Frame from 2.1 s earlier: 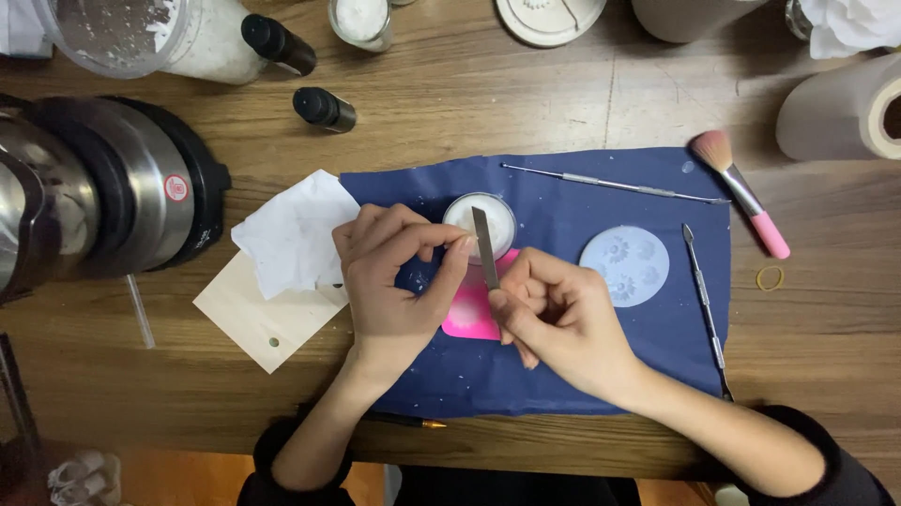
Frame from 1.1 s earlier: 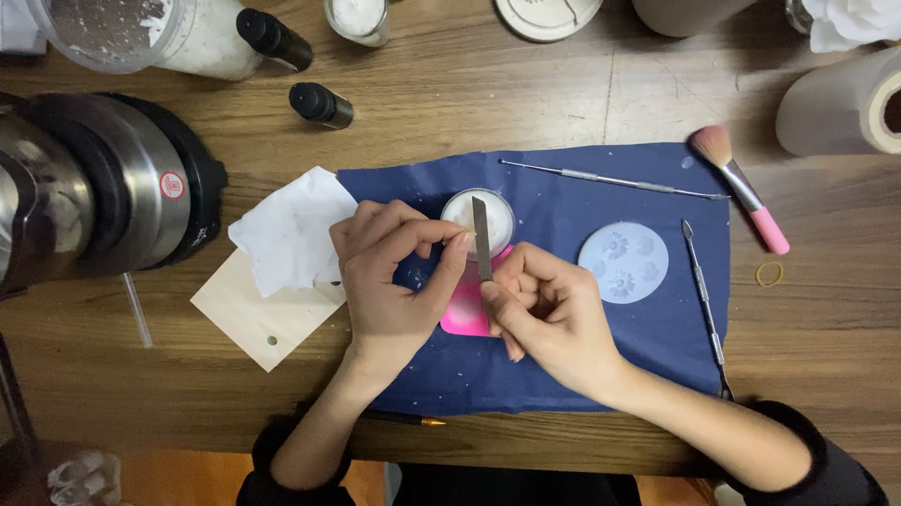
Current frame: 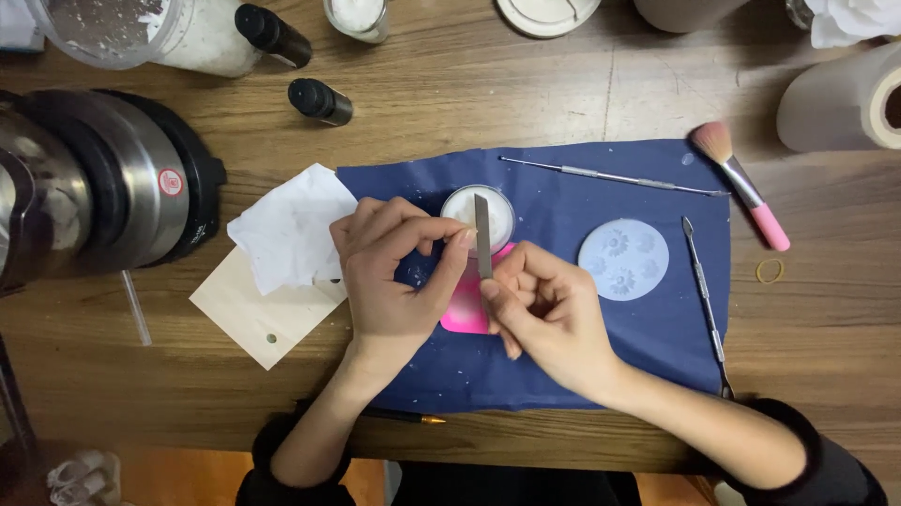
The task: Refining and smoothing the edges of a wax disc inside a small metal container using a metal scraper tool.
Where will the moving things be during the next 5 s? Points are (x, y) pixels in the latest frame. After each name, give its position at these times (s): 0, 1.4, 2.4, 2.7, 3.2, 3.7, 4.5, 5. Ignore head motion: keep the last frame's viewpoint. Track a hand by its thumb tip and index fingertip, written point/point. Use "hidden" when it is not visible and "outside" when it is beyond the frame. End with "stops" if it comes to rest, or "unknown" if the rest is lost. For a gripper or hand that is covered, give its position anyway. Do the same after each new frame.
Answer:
flat metal scraper blade: (483, 238) (481, 246) (480, 247) (480, 239) (480, 250) (603, 222) (512, 254) (508, 257)
left hand: (470, 231)/(470, 232) (469, 228)/(468, 232) (469, 228)/(468, 232) (468, 228)/(470, 233) (469, 228)/(468, 232) (475, 255)/(465, 167) (483, 243)/(475, 241) (475, 233)/(476, 240)
right hand: (487, 290)/(488, 303) (480, 296)/(480, 312) (477, 298)/(480, 314) (478, 288)/(480, 304) (479, 301)/(479, 314) (599, 267)/(610, 295) (527, 295)/(538, 317) (523, 295)/(535, 318)

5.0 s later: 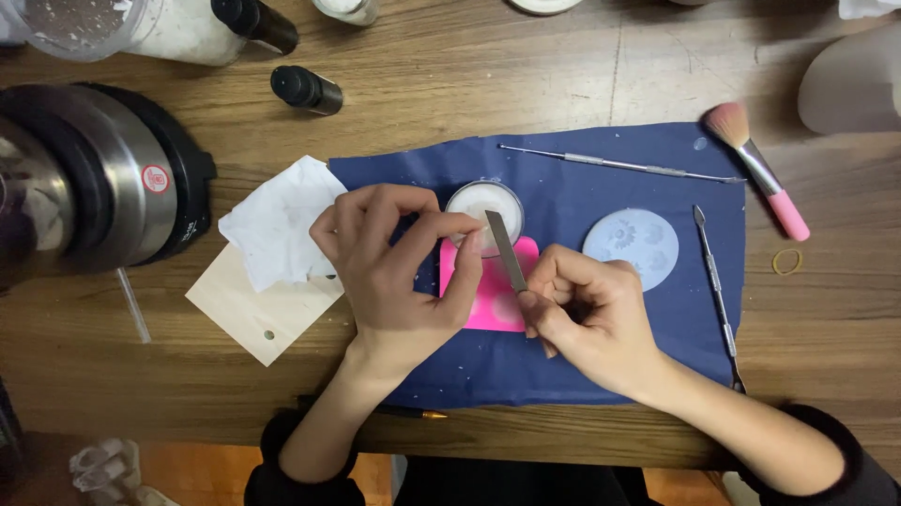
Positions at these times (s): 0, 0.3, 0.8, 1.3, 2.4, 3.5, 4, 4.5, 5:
flat metal scraper blade: (507, 252) (504, 252) (499, 248) (498, 248) (492, 240) (493, 244) (493, 243) (492, 233) (493, 241)
right hand: (523, 292)/(535, 315) (522, 295)/(535, 317) (513, 292)/(529, 315) (510, 293)/(529, 316) (495, 289)/(517, 310) (493, 295)/(516, 315) (494, 290)/(516, 313) (495, 280)/(517, 304) (495, 288)/(514, 312)

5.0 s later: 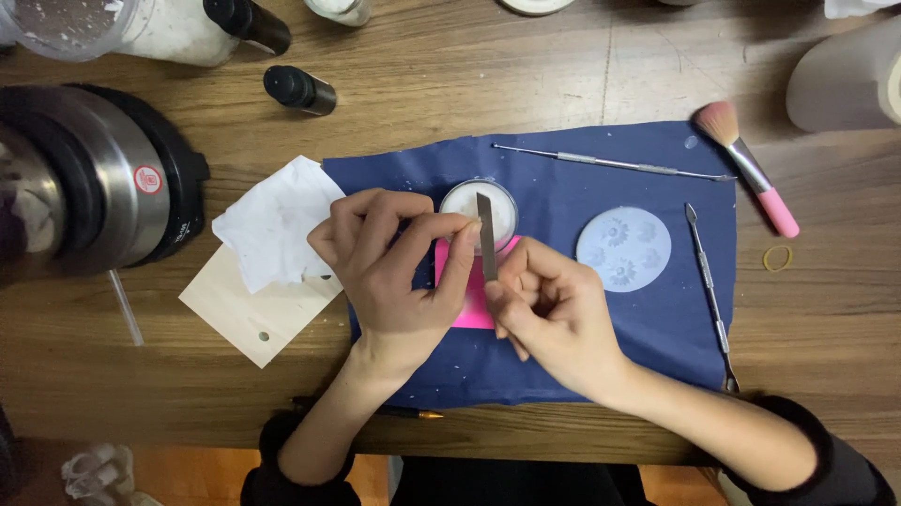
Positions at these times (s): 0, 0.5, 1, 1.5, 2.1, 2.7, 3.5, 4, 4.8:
flat metal scraper blade: (487, 239) (487, 243) (487, 239) (486, 233) (488, 236) (579, 225) (522, 244) (488, 241) (486, 244)
left hand: (466, 216)/(466, 233) (463, 215)/(462, 236) (465, 215)/(464, 236) (466, 218)/(463, 235) (466, 218)/(462, 238) (494, 251)/(465, 163) (479, 228)/(458, 228) (451, 219)/(457, 218) (447, 215)/(457, 219)
right hand: (490, 285)/(508, 309) (489, 291)/(511, 313) (489, 287)/(511, 310) (489, 279)/(511, 302) (491, 281)/(513, 305) (577, 267)/(592, 297) (529, 287)/(547, 311) (503, 287)/(522, 310) (500, 292)/(527, 314)

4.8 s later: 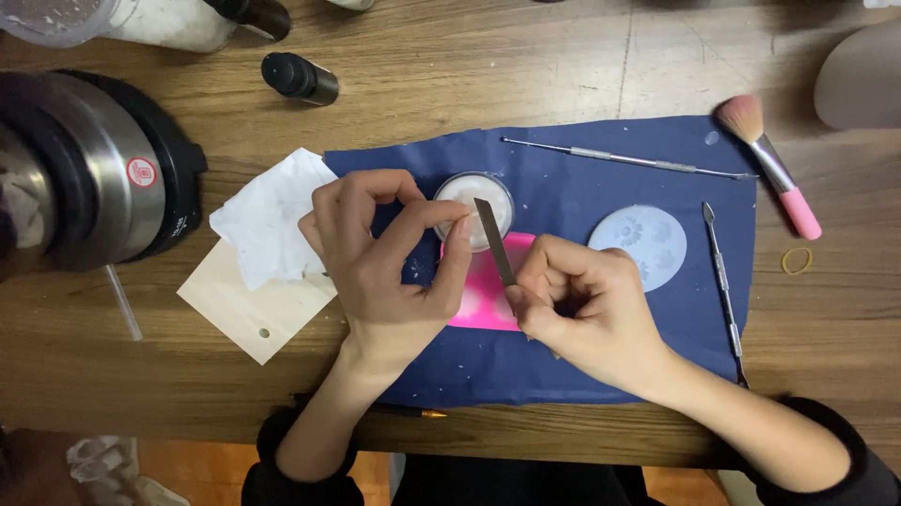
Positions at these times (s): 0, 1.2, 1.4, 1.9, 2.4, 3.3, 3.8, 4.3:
flat metal scraper blade: (496, 243) (487, 227) (489, 239) (485, 233) (484, 229) (484, 239) (483, 230) (485, 243)
right hand: (509, 293)/(538, 317) (502, 278)/(523, 300) (499, 294)/(532, 313) (495, 284)/(523, 306) (494, 286)/(519, 301) (491, 293)/(519, 311) (499, 292)/(519, 304) (496, 298)/(525, 315)

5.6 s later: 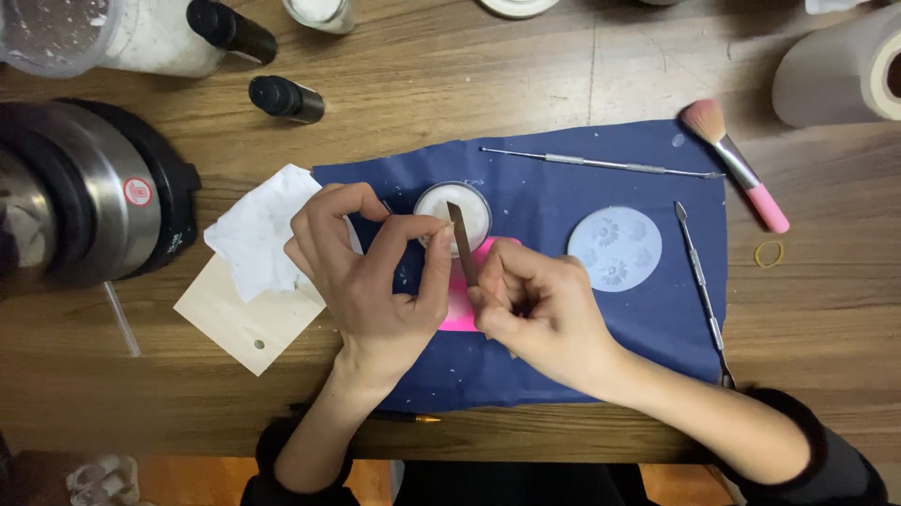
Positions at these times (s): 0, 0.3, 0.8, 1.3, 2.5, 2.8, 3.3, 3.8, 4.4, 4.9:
flat metal scraper blade: (463, 246) (469, 236) (503, 218) (511, 202) (491, 226) (485, 233) (486, 230) (487, 227) (509, 212) (543, 204)
small round container of white wax: (452, 218) (452, 218) (452, 218) (460, 220) (464, 218) (464, 218) (464, 218) (464, 218) (473, 222) (472, 219)
left hand: (433, 225)/(435, 235) (438, 227)/(437, 234) (434, 227)/(437, 223) (490, 240)/(445, 181) (442, 209)/(445, 219) (445, 211)/(449, 214) (452, 232)/(473, 217) (480, 229)/(475, 220) (499, 231)/(458, 195) (490, 211)/(458, 234)
right hand: (478, 305)/(503, 315) (483, 286)/(510, 305) (508, 262)/(532, 287) (513, 244)/(527, 268) (516, 266)/(528, 287) (516, 276)/(526, 291) (515, 272)/(528, 291) (519, 270)/(529, 289) (525, 253)/(536, 271) (557, 244)/(566, 264)

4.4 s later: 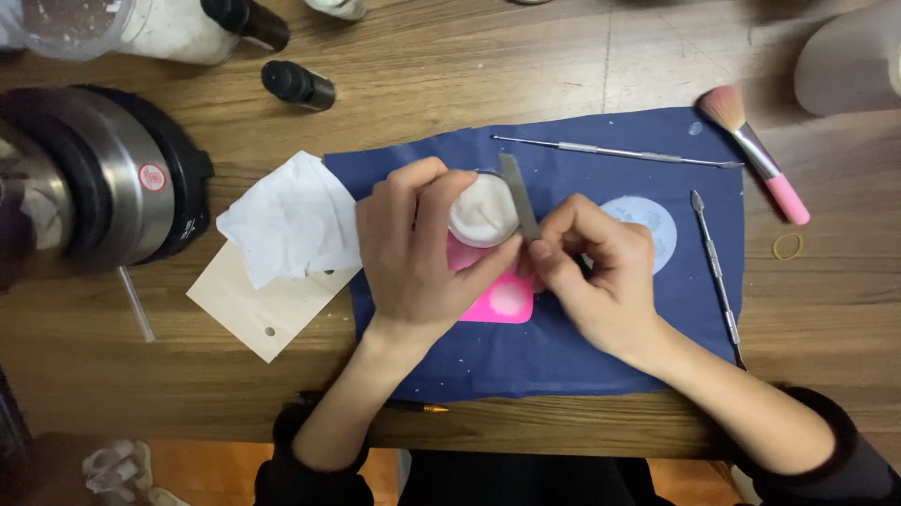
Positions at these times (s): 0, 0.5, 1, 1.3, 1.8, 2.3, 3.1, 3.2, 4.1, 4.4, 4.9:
flat metal scraper blade: (520, 200) (554, 191) (510, 214) (502, 221) (497, 226) (496, 227) (496, 226) (495, 226) (488, 227) stops
left hand: (509, 219)/(468, 181) (500, 197)/(468, 220) (464, 192)/(454, 214) (465, 194)/(459, 216) (460, 194)/(461, 211) (462, 195)/(459, 214) stops
right hand: (535, 241)/(546, 260) (568, 232)/(576, 253) (535, 252)/(550, 278) (534, 264)/(541, 283) (536, 269)/(538, 285) (534, 270)/(541, 289) (529, 268)/(540, 288) (530, 268)/(540, 289) (510, 270)/(528, 294) (500, 265)/(519, 295) (495, 271)/(519, 296)

